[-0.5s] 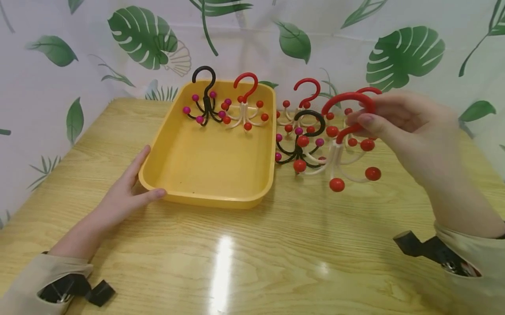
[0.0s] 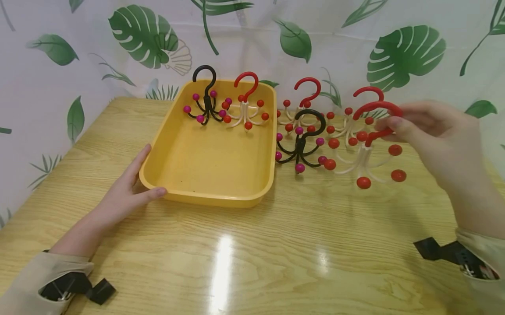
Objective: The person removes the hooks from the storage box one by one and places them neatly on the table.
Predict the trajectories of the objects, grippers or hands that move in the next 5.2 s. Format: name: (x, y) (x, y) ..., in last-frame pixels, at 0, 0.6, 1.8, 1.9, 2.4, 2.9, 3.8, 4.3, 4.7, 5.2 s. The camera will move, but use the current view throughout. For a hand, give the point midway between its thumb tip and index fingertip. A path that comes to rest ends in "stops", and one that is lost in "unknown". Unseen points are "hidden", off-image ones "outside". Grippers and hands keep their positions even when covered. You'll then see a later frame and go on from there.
right hand: (385, 120) (384, 125) (379, 135) (379, 136) (380, 138) (379, 144) (377, 148) (379, 126) (348, 111) (282, 91)

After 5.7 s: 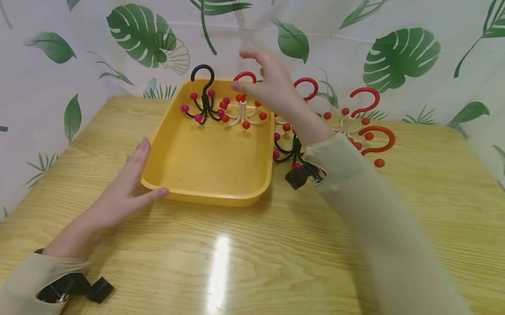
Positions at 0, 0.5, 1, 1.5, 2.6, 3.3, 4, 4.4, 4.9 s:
red and white multi-prong hook: (242, 106) (242, 106) (242, 107) (244, 110) (244, 108) (272, 139) (307, 175) (307, 193) (294, 196)
right hand: (246, 77) (251, 81) (252, 89) (259, 88) (261, 80) (299, 102) (334, 140) (326, 159) (316, 169)

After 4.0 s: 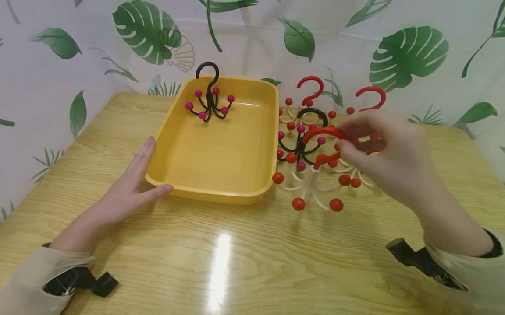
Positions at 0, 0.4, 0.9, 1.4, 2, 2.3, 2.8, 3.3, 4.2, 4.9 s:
red and white multi-prong hook: (312, 173) (311, 191) (299, 195) (296, 195) (292, 196) stops
right hand: (340, 139) (331, 158) (321, 168) (319, 171) (319, 166) (316, 130) (281, 74) (247, 68) (221, 78) (220, 85)

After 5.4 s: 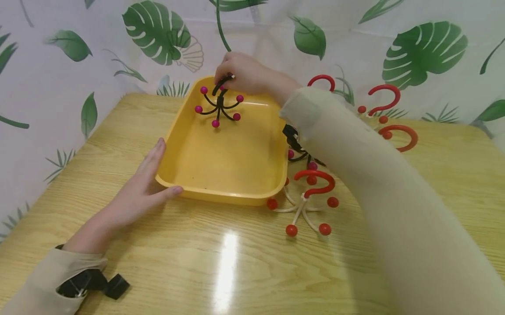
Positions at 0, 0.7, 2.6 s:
black multi-prong hook with pink tips: (220, 101) (241, 112) hidden
right hand: (231, 91) (247, 81) unknown

